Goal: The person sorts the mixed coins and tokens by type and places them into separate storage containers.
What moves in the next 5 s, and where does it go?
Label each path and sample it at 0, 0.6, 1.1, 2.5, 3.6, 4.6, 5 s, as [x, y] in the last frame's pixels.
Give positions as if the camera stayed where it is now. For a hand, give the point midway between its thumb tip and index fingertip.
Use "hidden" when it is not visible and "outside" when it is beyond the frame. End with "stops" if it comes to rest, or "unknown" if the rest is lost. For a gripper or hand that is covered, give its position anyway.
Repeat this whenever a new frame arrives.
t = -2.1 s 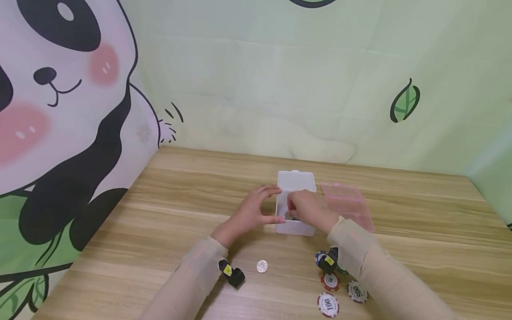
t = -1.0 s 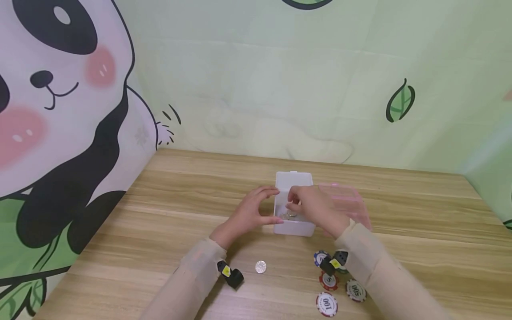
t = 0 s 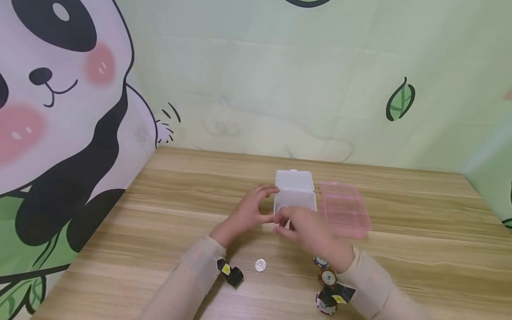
silver coin: [260, 265] [260, 265] [260, 265] [260, 264] [260, 266] [272, 247] [280, 234]
right hand: [271, 222] [262, 245] [259, 254] [258, 255] [258, 255] [269, 239] [276, 226]

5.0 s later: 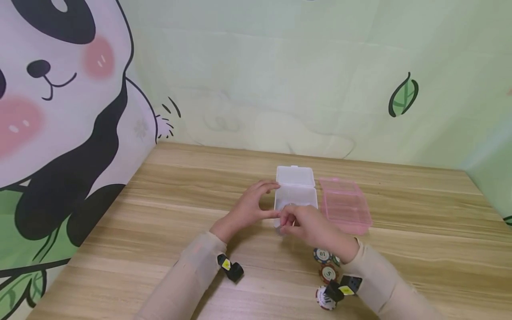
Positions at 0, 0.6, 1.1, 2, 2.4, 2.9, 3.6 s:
silver coin: [281, 230] [287, 216] [287, 210] [285, 207] [286, 210] [285, 210] hidden
right hand: [277, 223] [283, 210] [282, 202] stops

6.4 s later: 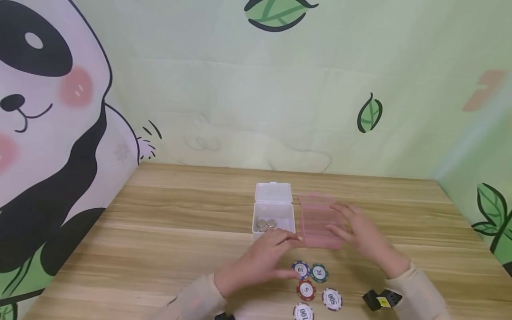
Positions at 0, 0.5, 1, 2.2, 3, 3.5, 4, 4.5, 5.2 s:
blue 10 poker chip: [301, 270] [301, 270] [301, 270] [300, 270] [304, 265] [310, 244] [316, 227] [320, 221] [314, 227]
left hand: [297, 251] [295, 256] [293, 261] [293, 262] [296, 258] [301, 239] [307, 223] [309, 217] [309, 217]
right hand: [320, 211] [326, 211] [326, 218] stops

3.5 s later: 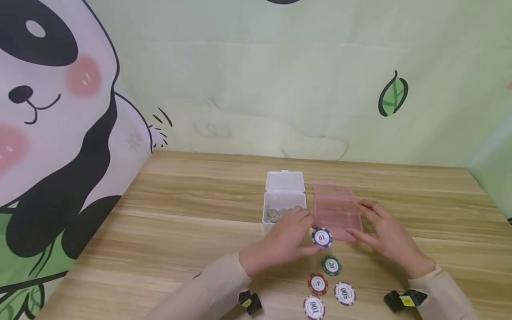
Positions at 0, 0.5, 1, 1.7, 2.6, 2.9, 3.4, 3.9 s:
blue 10 poker chip: [322, 237] [329, 220] [333, 213] [327, 219] stops
left hand: [312, 231] [319, 215] [322, 208] [322, 209] [319, 221] [311, 232] [308, 253] [308, 277]

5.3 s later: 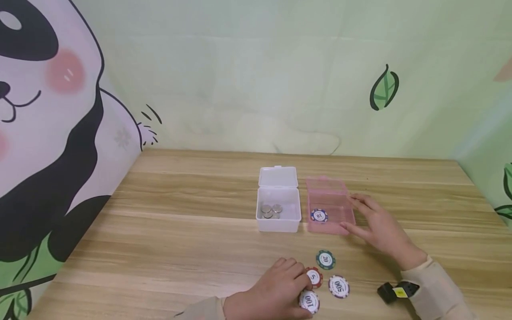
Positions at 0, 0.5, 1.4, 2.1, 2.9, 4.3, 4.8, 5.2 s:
white 100 poker chip: [309, 302] [309, 301] [308, 272] [315, 246] [325, 224] [322, 215] stops
left hand: [302, 291] [303, 288] [301, 263] [307, 240] [315, 219] [316, 204] [316, 204] [309, 217]

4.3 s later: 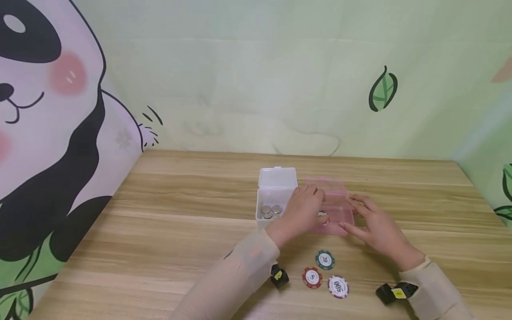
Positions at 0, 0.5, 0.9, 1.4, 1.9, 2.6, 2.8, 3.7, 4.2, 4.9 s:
red 5 poker chip: [312, 277] [312, 277] [312, 277] [312, 277] [312, 277] [313, 277] [313, 277] [313, 275] [311, 266] [312, 257]
left hand: [316, 205] [315, 205] [309, 217] [304, 238] [306, 258] [306, 269] [307, 269] [307, 267] [305, 259] [305, 250]

